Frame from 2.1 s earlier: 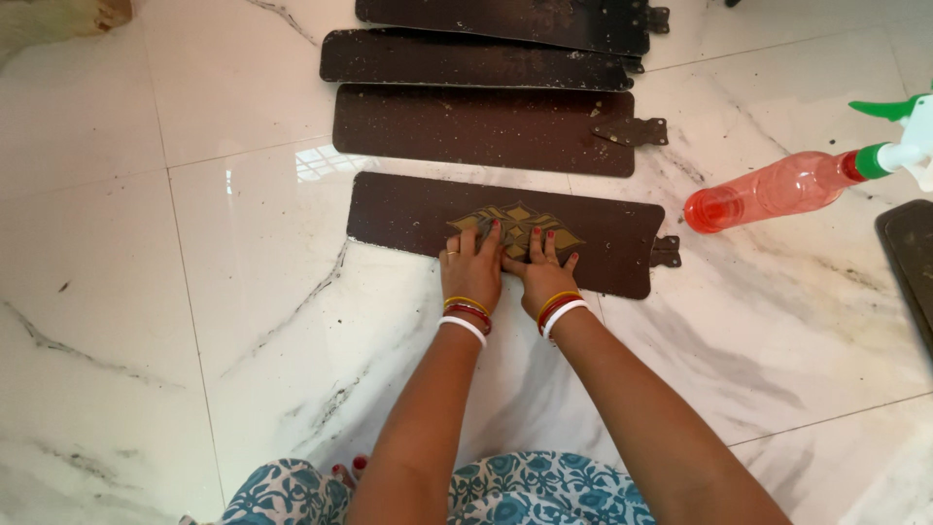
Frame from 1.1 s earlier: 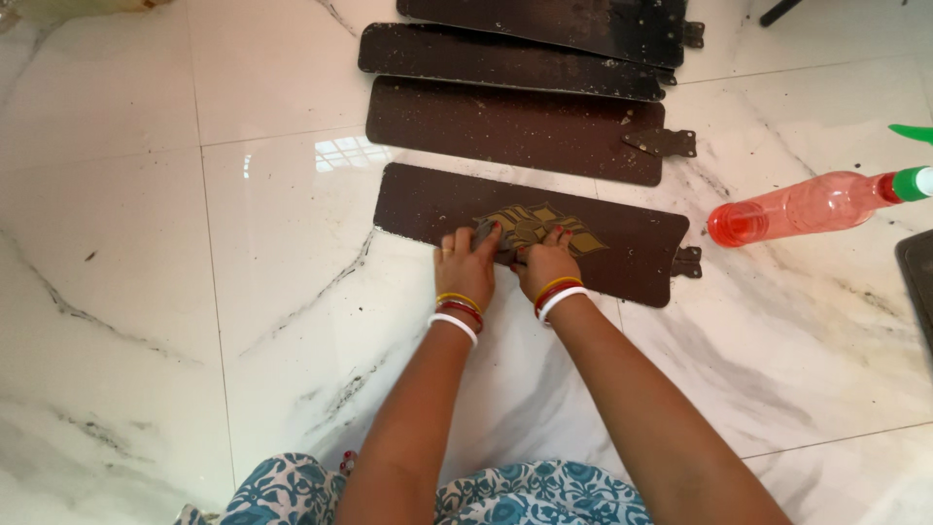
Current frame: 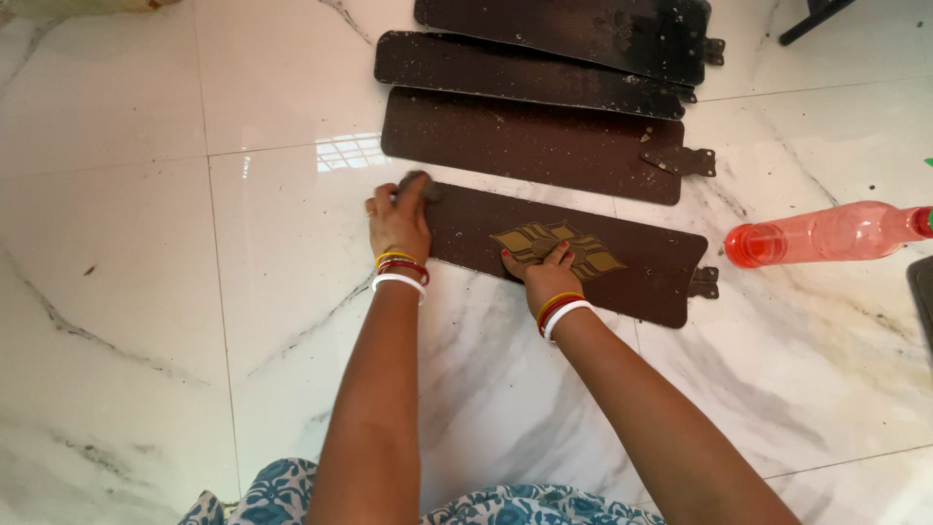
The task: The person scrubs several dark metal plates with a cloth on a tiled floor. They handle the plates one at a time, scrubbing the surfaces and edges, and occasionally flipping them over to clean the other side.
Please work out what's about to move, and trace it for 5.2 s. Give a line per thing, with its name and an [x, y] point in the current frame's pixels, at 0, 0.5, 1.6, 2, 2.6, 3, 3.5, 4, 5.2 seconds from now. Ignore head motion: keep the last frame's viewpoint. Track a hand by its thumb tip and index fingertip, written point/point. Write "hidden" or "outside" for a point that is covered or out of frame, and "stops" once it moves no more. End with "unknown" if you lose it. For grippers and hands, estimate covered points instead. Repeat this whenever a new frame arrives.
dark brown fan blade with gold emblem: [551, 249] [553, 250] [550, 250] [544, 247] [541, 248] [543, 248] [545, 247] [544, 247] [534, 241]
grey cleaning cloth: [417, 190] [429, 193] [486, 212] [486, 216] [478, 219] [455, 206] [445, 204] [428, 201] [413, 209]
left hand: [424, 209]/[429, 181] [436, 217]/[447, 185] [476, 215]/[468, 211] [470, 192]/[461, 189] [517, 236]/[496, 197] [476, 231]/[464, 189] [452, 224]/[460, 199] [427, 224]/[433, 196] [424, 234]/[418, 190]
right hand: [566, 296]/[504, 249] [559, 294]/[504, 248] [554, 287]/[501, 246] [552, 291]/[512, 256] [536, 284]/[513, 261] [552, 286]/[499, 248] [553, 288]/[499, 247] [559, 290]/[500, 246] [534, 282]/[493, 249]

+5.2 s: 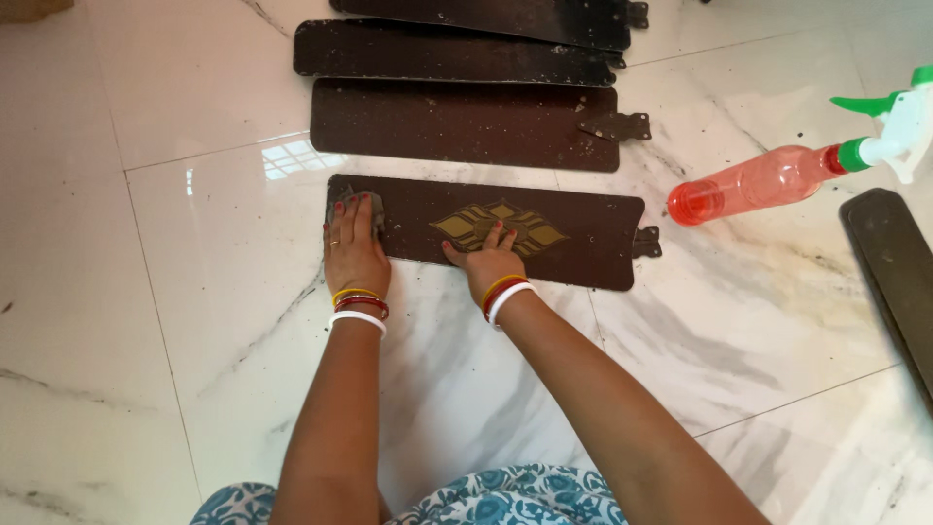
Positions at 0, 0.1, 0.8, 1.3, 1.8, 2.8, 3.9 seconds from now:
dark brown fan blade with gold emblem: [485, 232] [486, 230] [493, 233] [469, 232] [449, 234] [445, 232] [443, 229]
grey cleaning cloth: [359, 213] [359, 211] [404, 196] [434, 210] [417, 210] [397, 219] [466, 237]
left hand: [374, 238]/[362, 193] [374, 235]/[364, 193] [437, 212]/[429, 178] [443, 235]/[452, 199] [440, 230]/[430, 199] [428, 241]/[419, 198] [488, 260]/[481, 230]
right hand: [490, 272]/[447, 244] [487, 271]/[462, 245] [518, 276]/[507, 249] [499, 276]/[484, 251] [535, 271]/[530, 237] [530, 274]/[520, 235] [581, 286]/[571, 252]

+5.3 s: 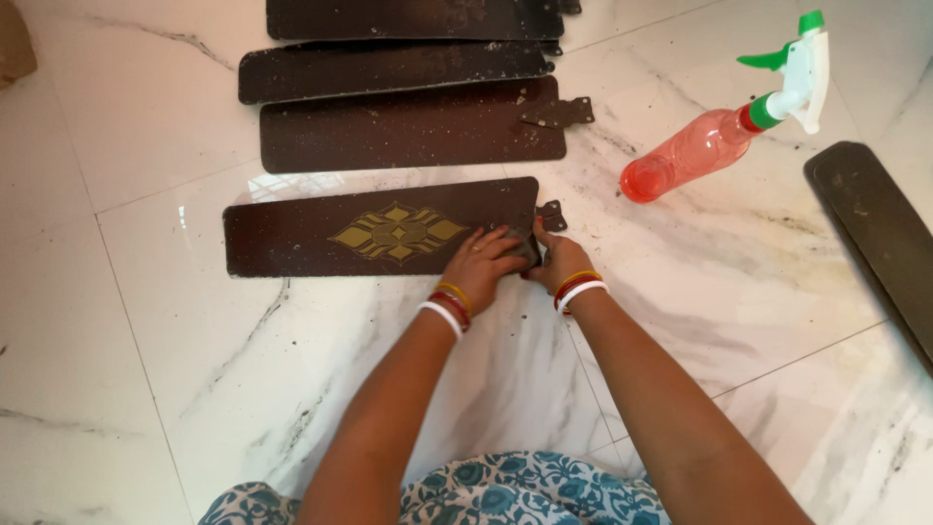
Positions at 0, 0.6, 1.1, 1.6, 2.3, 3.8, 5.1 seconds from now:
grey cleaning cloth: [509, 248] [515, 219] [488, 200] [452, 202] [433, 224] [432, 252] [509, 242]
left hand: [491, 267]/[521, 260] [503, 243]/[529, 211] [483, 230]/[512, 197] [460, 241]/[473, 196] [448, 245]/[448, 219] [436, 265]/[445, 239] [512, 262]/[526, 244]
right hand: [525, 280]/[535, 218] [523, 280]/[535, 221] [521, 281]/[531, 221] [521, 281]/[531, 221] [482, 260]/[483, 215] [489, 268]/[470, 232] [524, 278]/[538, 232]

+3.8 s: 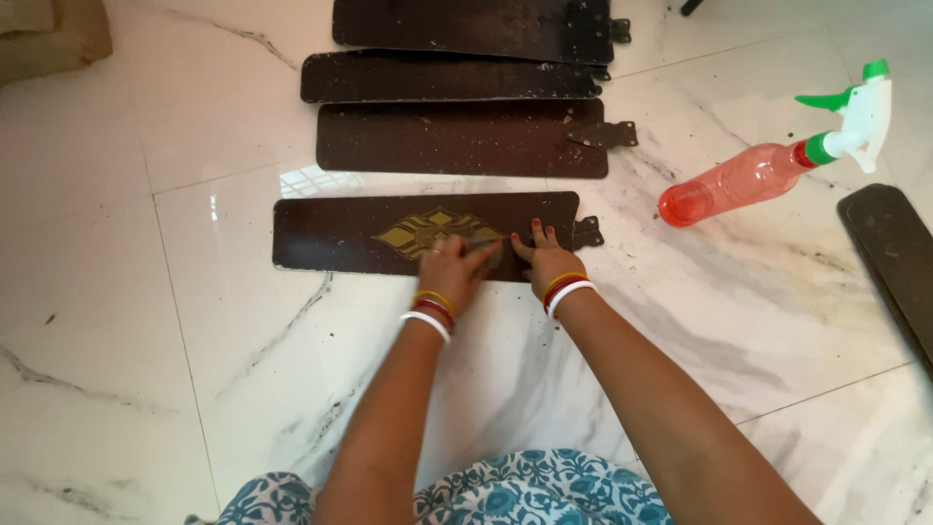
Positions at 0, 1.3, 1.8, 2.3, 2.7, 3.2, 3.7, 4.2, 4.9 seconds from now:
dark brown fan blade with gold emblem: [429, 235] [431, 227] [440, 228] [436, 236] [439, 230] [450, 225] [447, 219] [452, 225] [448, 230]
grey cleaning cloth: [475, 254] [553, 249] [510, 247] [470, 253] [435, 242] [465, 241] [419, 239] [388, 240] [299, 213]
left hand: [479, 266]/[489, 242] [555, 270]/[570, 253] [513, 267]/[521, 236] [467, 270]/[474, 239] [448, 258]/[445, 226] [474, 264]/[473, 230] [429, 252]/[430, 227] [396, 258]/[393, 226] [325, 229]/[310, 198]
right hand: [529, 274]/[512, 237] [563, 287]/[580, 242] [540, 282]/[545, 245] [498, 292]/[491, 254] [508, 281]/[493, 251] [526, 272]/[507, 244] [462, 272]/[455, 237] [436, 280]/[418, 240] [432, 278]/[415, 246]

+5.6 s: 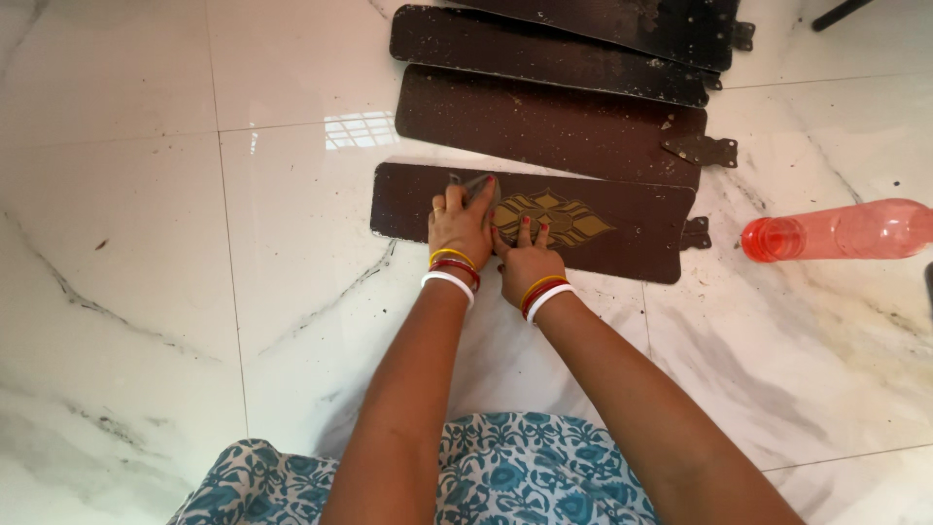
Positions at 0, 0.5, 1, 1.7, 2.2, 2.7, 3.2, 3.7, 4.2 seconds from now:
dark brown fan blade with gold emblem: [534, 220] [489, 223] [489, 224] [499, 220] [479, 194] [469, 218] [467, 222] [477, 226] [480, 229]
grey cleaning cloth: [475, 194] [409, 189] [417, 189] [452, 211] [447, 238] [411, 256] [421, 211] [428, 220] [372, 227]
left hand: [480, 217]/[486, 179] [431, 207]/[418, 171] [439, 213]/[438, 177] [456, 233]/[456, 200] [432, 232]/[419, 207] [398, 248]/[379, 226] [417, 214]/[397, 185] [442, 237]/[433, 205] [386, 242]/[371, 210]
right hand: [503, 269]/[491, 229] [519, 271]/[518, 225] [516, 271]/[516, 226] [551, 229]/[564, 181] [558, 212]/[535, 196] [539, 257]/[511, 241] [458, 263]/[452, 213] [467, 271]/[445, 210] [468, 277]/[447, 213]

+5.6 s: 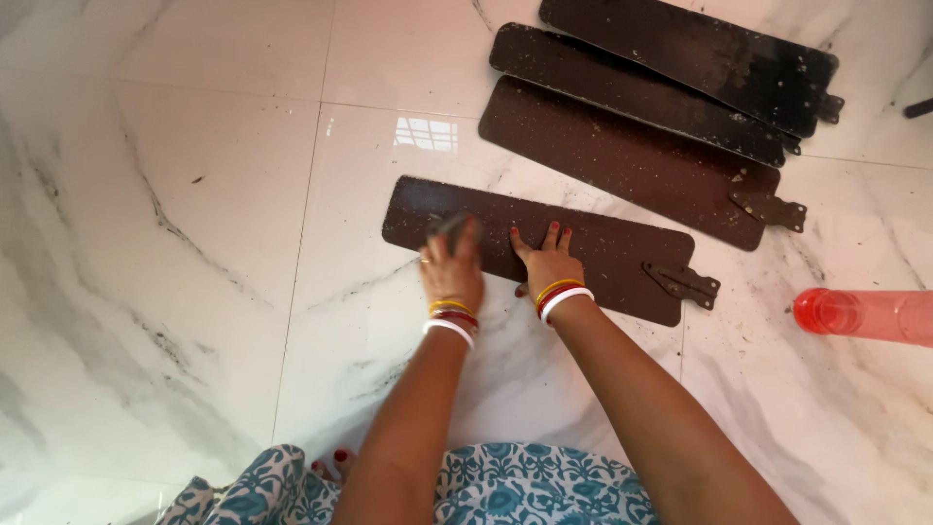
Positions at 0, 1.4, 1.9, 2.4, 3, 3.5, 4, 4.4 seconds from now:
grey cleaning cloth: [453, 230] [496, 201] [525, 237] [551, 255] [564, 261] [552, 279] [588, 267] [656, 300]
left hand: [470, 254]/[467, 219] [504, 227]/[511, 200] [521, 257]/[536, 228] [540, 279]/[561, 245] [558, 264]/[563, 238] [526, 262]/[538, 226] [530, 273]/[542, 227] [531, 276]/[544, 228]
right hand: [519, 295]/[510, 228] [560, 297]/[554, 263] [567, 293]/[559, 262] [572, 294]/[588, 257] [587, 279]/[603, 248] [552, 296]/[557, 269] [565, 284]/[586, 253] [631, 308]/[653, 279]

